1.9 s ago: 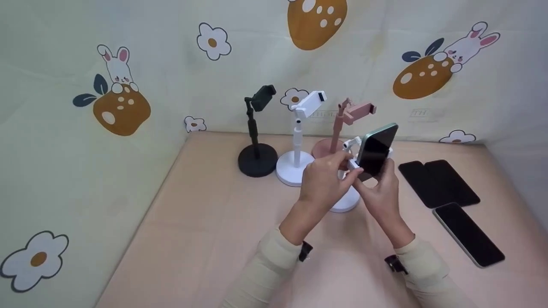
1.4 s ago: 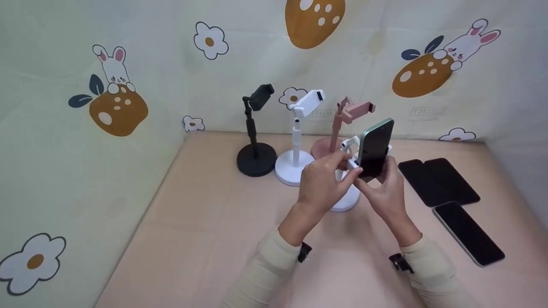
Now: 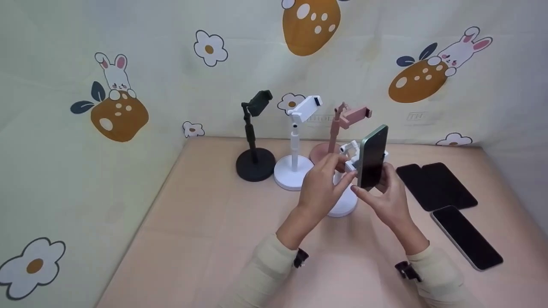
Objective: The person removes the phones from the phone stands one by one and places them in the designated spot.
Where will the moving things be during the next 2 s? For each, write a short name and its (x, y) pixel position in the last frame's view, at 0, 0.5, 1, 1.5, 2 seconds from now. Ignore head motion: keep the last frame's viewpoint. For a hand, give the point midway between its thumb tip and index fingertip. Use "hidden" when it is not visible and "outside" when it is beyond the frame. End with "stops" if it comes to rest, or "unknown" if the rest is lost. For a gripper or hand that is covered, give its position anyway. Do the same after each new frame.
green-edged smartphone: (372, 157) (373, 158) (377, 166) (398, 168) (432, 162)
right hand: (359, 177) (358, 177) (361, 182) (388, 187) (420, 180)

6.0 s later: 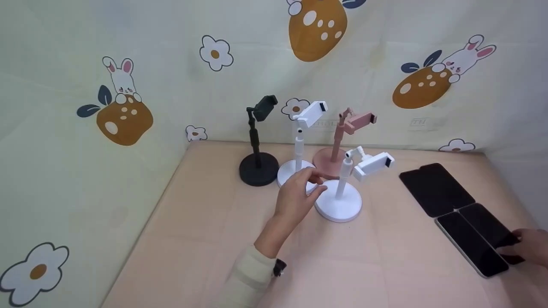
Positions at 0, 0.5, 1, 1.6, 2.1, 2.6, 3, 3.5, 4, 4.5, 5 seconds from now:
white phone stand: (345, 173) (345, 173) (345, 173) (345, 173) (345, 173) (345, 173) (345, 173) (360, 169) (382, 154) (389, 135) (385, 134)
left hand: (321, 184) (320, 184) (317, 185) (317, 185) (317, 186) (317, 187) (315, 188) (312, 188) (311, 189) (307, 187) (307, 186)

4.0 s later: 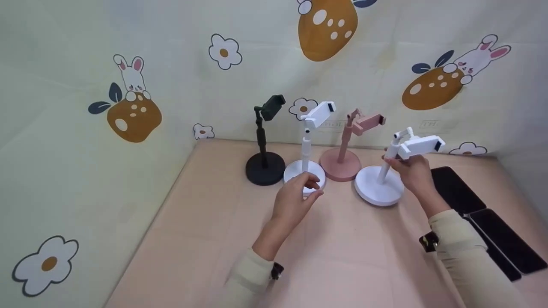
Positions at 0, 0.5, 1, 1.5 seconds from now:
white phone stand: (390, 155) (397, 137) (394, 135) (393, 134)
right hand: (386, 156) (396, 138) (390, 138) (391, 146)

